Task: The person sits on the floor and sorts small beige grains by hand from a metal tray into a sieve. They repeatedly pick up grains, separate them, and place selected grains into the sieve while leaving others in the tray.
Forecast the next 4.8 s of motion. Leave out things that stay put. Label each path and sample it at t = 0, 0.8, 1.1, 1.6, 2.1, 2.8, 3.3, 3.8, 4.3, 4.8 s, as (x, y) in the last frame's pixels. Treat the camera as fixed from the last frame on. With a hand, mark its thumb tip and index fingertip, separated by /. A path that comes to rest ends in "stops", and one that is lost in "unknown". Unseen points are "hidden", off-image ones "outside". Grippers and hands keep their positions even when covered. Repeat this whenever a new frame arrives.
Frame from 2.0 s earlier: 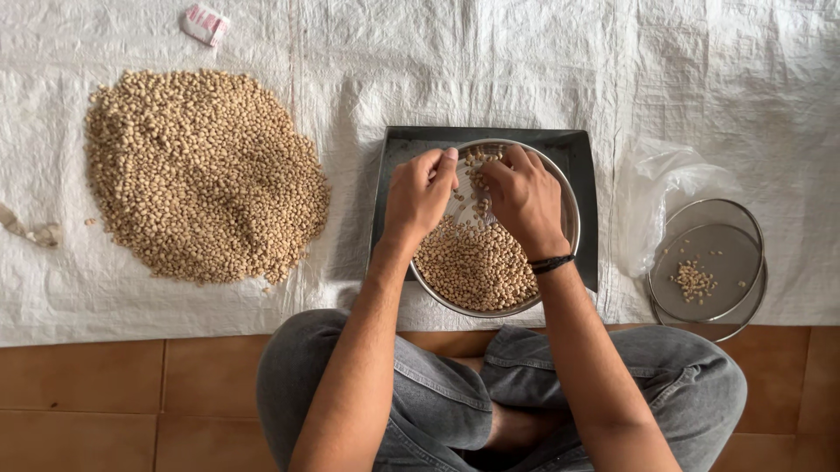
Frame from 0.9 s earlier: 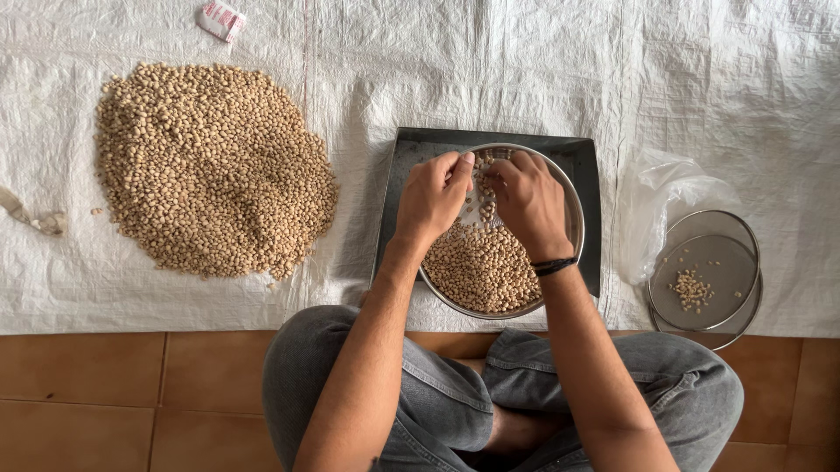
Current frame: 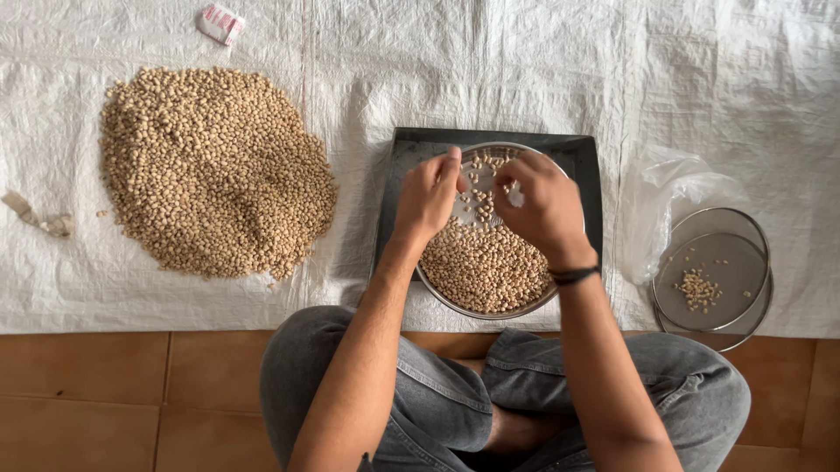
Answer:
left hand: (455, 156)/(460, 190) (463, 138)/(471, 184) (484, 155)/(483, 191) (447, 143)/(455, 179) (436, 142)/(452, 175) (442, 137)/(452, 177) (442, 146)/(452, 180) (447, 144)/(451, 180) (453, 152)/(454, 185) (578, 264)/(557, 282)
right hand: (493, 182)/(498, 183) (589, 192)/(592, 187) (588, 193)/(579, 180) (520, 227)/(499, 206) (503, 204)/(484, 179) (528, 223)/(517, 197) (499, 217)/(492, 183) (465, 289)/(444, 263) (471, 305)/(451, 286) (533, 238)/(492, 233)

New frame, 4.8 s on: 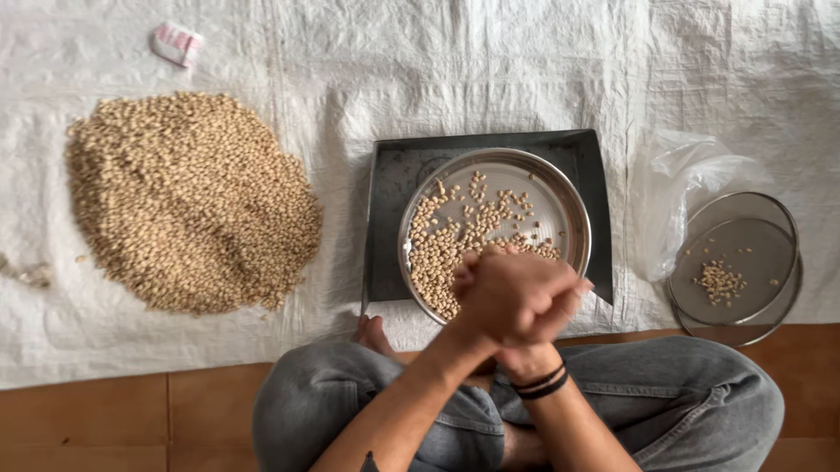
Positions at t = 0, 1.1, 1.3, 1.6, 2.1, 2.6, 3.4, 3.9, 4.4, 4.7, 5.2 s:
left hand: (580, 288)/(559, 303) (554, 246)/(568, 242) (435, 194)/(435, 182) (436, 192)/(439, 183) (434, 199)/(426, 189) (430, 206)/(426, 195) (468, 188)/(472, 178) (456, 181)/(466, 172) (472, 192)/(474, 174) (599, 276)/(596, 281) (661, 367)/(658, 363)
right hand: (529, 257)/(483, 253) (539, 301)/(529, 324) (654, 274)/(634, 255) (722, 240)/(708, 263) (752, 242)/(748, 234) (775, 245)/(777, 234) (800, 247)/(793, 239) (749, 233)/(739, 227) (744, 246)/(738, 237) (673, 283)/(648, 276) (624, 304)/(614, 319)

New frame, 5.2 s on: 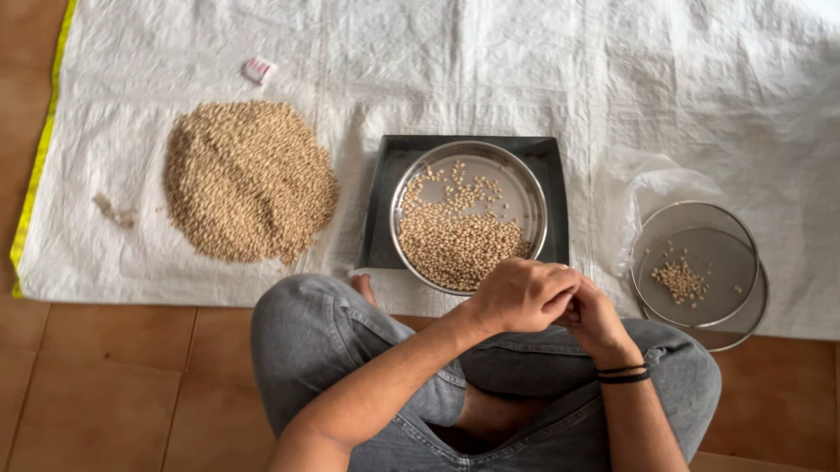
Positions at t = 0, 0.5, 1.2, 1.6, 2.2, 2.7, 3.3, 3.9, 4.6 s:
left hand: (571, 289)/(568, 286) (390, 187)/(393, 184) (428, 198)/(437, 193) (433, 203)/(434, 202) (435, 206)/(431, 202) (439, 203)/(434, 200) (512, 304)/(509, 303) (523, 335)/(532, 335) (399, 198)/(392, 188)
right hand: (569, 276)/(559, 286) (699, 289)/(690, 274) (538, 227)/(547, 207) (544, 227)/(559, 202) (547, 229)/(563, 203) (548, 229)/(565, 203) (525, 305)/(521, 295) (632, 320)/(625, 311) (556, 230)/(573, 207)

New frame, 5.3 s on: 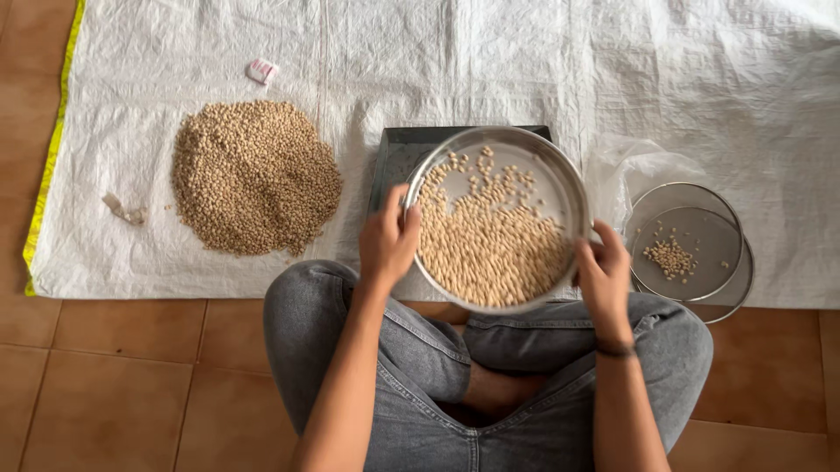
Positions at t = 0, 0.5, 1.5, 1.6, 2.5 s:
round steel tray of beige grains: (496, 220) (545, 356) (500, 396) (495, 391) (509, 414)
left hand: (413, 209)/(412, 198) (451, 358)/(440, 291) (380, 399)/(387, 326) (377, 399)/(382, 327) (397, 425)/(394, 343)
right hand: (579, 240)/(581, 222) (656, 370)/(648, 322) (628, 456)/(681, 389) (587, 471)/(648, 415) outside/(519, 454)

